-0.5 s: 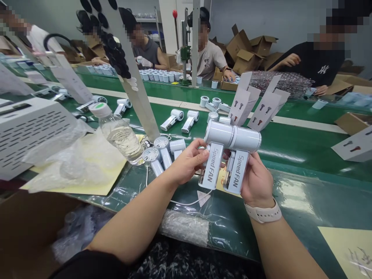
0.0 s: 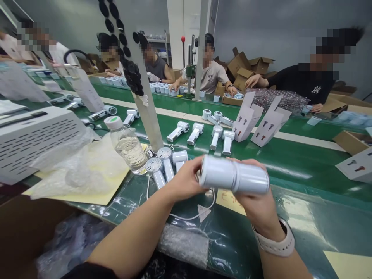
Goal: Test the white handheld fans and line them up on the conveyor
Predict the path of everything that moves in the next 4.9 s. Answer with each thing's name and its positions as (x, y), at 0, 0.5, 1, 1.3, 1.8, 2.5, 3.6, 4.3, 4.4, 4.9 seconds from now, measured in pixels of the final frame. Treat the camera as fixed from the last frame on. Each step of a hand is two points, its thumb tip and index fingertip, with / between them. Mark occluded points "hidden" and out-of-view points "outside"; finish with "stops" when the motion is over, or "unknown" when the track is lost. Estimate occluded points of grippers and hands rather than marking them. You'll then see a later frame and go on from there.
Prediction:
white handheld fan: (218, 172) (159, 146) (202, 174) (212, 168) outside (357, 210) outside stops
white handheld fan: (251, 179) (300, 235) (229, 173) (227, 170) outside outside outside hidden hidden hidden
white handheld fan: (216, 136) (216, 136) (216, 136) (216, 136) (216, 136) (216, 136) (205, 152) (191, 150) (190, 151) (186, 151)
white handheld fan: (228, 140) (228, 140) (228, 140) (228, 140) (228, 140) (228, 140) (218, 149) (206, 146) (204, 147) (202, 146)
white charging cable: (188, 219) (188, 219) (188, 219) (188, 219) (188, 219) (188, 219) (188, 219) (191, 217) (191, 221) (185, 231)
left hand: (219, 186)/(219, 166) (178, 152)/(185, 148) (198, 179)/(215, 150) (212, 176)/(201, 142) (221, 170)/(212, 150) (219, 168)/(214, 152) (201, 151)/(209, 155) (171, 143)/(196, 152) (165, 141)/(193, 152) (158, 145)/(187, 157)
right hand: (229, 185)/(244, 163) (303, 225)/(303, 213) (223, 179)/(237, 156) (204, 187)/(229, 152) outside outside (204, 177)/(204, 167) (211, 175)/(213, 178) (209, 179)/(211, 181) (195, 190)/(197, 198)

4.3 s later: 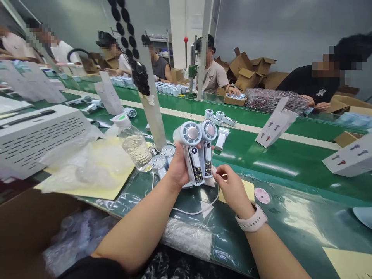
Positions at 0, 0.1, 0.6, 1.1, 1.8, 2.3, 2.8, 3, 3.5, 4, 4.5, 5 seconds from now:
white handheld fan: (193, 150) (192, 151) (188, 150) (191, 151) (189, 151) (195, 149) (215, 155) (201, 147) (204, 150) (206, 151) (205, 151) (207, 154)
white handheld fan: (208, 146) (206, 146) (204, 145) (204, 146) (205, 145) (207, 146) (236, 148) (238, 156) (232, 156) (234, 157) stops
white charging cable: (195, 213) (194, 216) (189, 225) (188, 226) (193, 223) (196, 221) (192, 214) stops
left hand: (177, 141)/(200, 151) (172, 139)/(197, 150) (165, 143)/(191, 155) (170, 146)/(194, 157) (167, 147)/(195, 159) (179, 142)/(199, 151) (209, 160)/(211, 157) (206, 148)/(211, 149) (217, 166)/(214, 152) (214, 166)/(216, 153) (215, 167)/(213, 154) (218, 164)/(212, 160)
right hand: (214, 173)/(215, 176) (212, 177)/(214, 179) (198, 187)/(201, 194) (196, 183)/(198, 194) (204, 176)/(208, 190) (212, 173)/(213, 188) (222, 171)/(225, 158) (231, 165)/(232, 157) (226, 169)/(230, 158) (227, 169)/(229, 160) (229, 168)/(230, 163) (232, 165)/(231, 165)

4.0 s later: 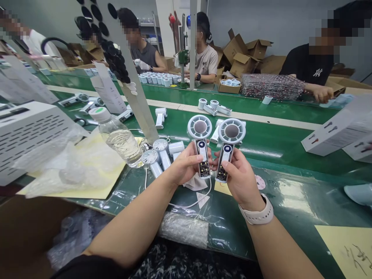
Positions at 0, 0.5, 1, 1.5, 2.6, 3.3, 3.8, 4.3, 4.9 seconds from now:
white handheld fan: (201, 143) (198, 144) (201, 146) (198, 147) (202, 152) (210, 155) (197, 165) (163, 145) (192, 156)
left hand: (206, 157)/(208, 143) (208, 158)/(205, 145) (211, 155)/(205, 150) (209, 153)/(206, 150) (205, 148)/(211, 155) (212, 160)/(207, 149) (216, 171)/(214, 152) (186, 152)/(194, 148) (205, 165)/(210, 146)
right hand: (220, 159)/(222, 149) (223, 158)/(224, 153) (226, 155)/(224, 154) (226, 154)/(224, 154) (241, 150)/(226, 157) (242, 149)/(237, 141) (224, 170)/(236, 146) unknown

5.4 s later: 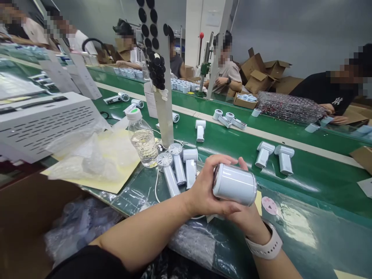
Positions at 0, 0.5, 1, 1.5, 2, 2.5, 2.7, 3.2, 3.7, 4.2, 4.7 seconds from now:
white handheld fan: (234, 184) (303, 195) outside hidden hidden hidden hidden hidden hidden hidden hidden
white handheld fan: hidden (322, 197) outside hidden hidden hidden hidden hidden hidden hidden hidden
white handheld fan: (264, 153) (264, 153) (264, 153) (252, 145) (197, 162) (195, 147) (193, 146) (195, 148) (192, 148) (199, 152) (201, 150)
white handheld fan: (284, 158) (284, 158) (296, 156) (263, 145) (215, 162) (210, 143) (206, 142) (209, 142) (208, 144) (212, 144) (210, 147)
white charging cable: (196, 218) (196, 218) (196, 218) (196, 218) (195, 218) (196, 217) (195, 224) (192, 229) (193, 223) stops
left hand: (242, 219)/(232, 166) (235, 177)/(237, 173) (230, 179)/(234, 176) (228, 178)/(231, 175) (204, 142)/(216, 153) (182, 134)/(205, 145) (181, 136)/(202, 147) (183, 140)/(204, 153) (179, 135)/(201, 152) (183, 147)/(207, 158) (186, 137)/(204, 153)
right hand: (217, 206)/(238, 159) (309, 209)/(317, 184) (281, 163)/(284, 170) (260, 157)/(264, 155) (223, 173)/(219, 186) (219, 176)/(217, 172) (207, 183)/(209, 189) (208, 180)/(207, 193) (210, 178)/(208, 191) (212, 175)/(210, 188) (209, 184)/(202, 176)

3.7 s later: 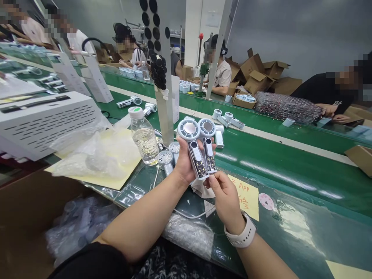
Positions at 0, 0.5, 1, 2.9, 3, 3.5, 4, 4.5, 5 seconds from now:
white handheld fan: (193, 145) (200, 148) (202, 147) (211, 166) (213, 165) (224, 146) (232, 149) (231, 149) (227, 149)
white handheld fan: (208, 143) (211, 143) (209, 146) (228, 175) (230, 171) (250, 157) (242, 159) (242, 158) (240, 162)
white wiping cloth: (202, 189) (202, 189) (200, 187) hidden (215, 204) (184, 165) stops
left hand: (180, 132)/(201, 149) (185, 143)/(206, 155) (187, 135)/(204, 151) (196, 148)/(211, 178) (200, 151)/(215, 175) (215, 149)/(218, 148) (225, 165)/(221, 150) (224, 163)/(219, 149) (222, 157)/(217, 149)
right hand: (209, 174)/(207, 187) (212, 172)/(209, 184) (208, 182)/(202, 174) unknown

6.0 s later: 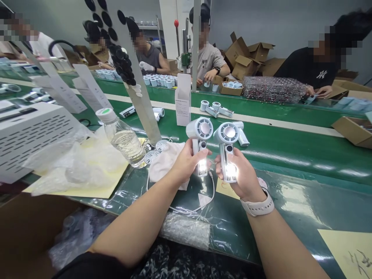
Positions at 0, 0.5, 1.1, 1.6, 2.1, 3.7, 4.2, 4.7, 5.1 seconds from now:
white handheld fan: (201, 144) (204, 146) (201, 149) (211, 149) (212, 149) (161, 144) (190, 154) (242, 158) outside
white handheld fan: (228, 149) (228, 151) (234, 155) (240, 151) (236, 152) (283, 225) (231, 152) (258, 155) outside
left hand: (210, 149)/(202, 144) (205, 150)/(199, 143) (203, 148)/(206, 149) (209, 154)/(207, 145) (209, 151)/(207, 148) (170, 137)/(181, 141) (190, 158)/(208, 133) (217, 152)/(202, 131) (216, 156)/(210, 141)
right hand: (225, 152)/(224, 155) (233, 147)/(223, 148) (240, 147)/(231, 153) (249, 146)/(240, 137) (236, 147)/(233, 140) (281, 153)/(274, 155) (221, 158)/(238, 135) (250, 173)/(262, 140) outside

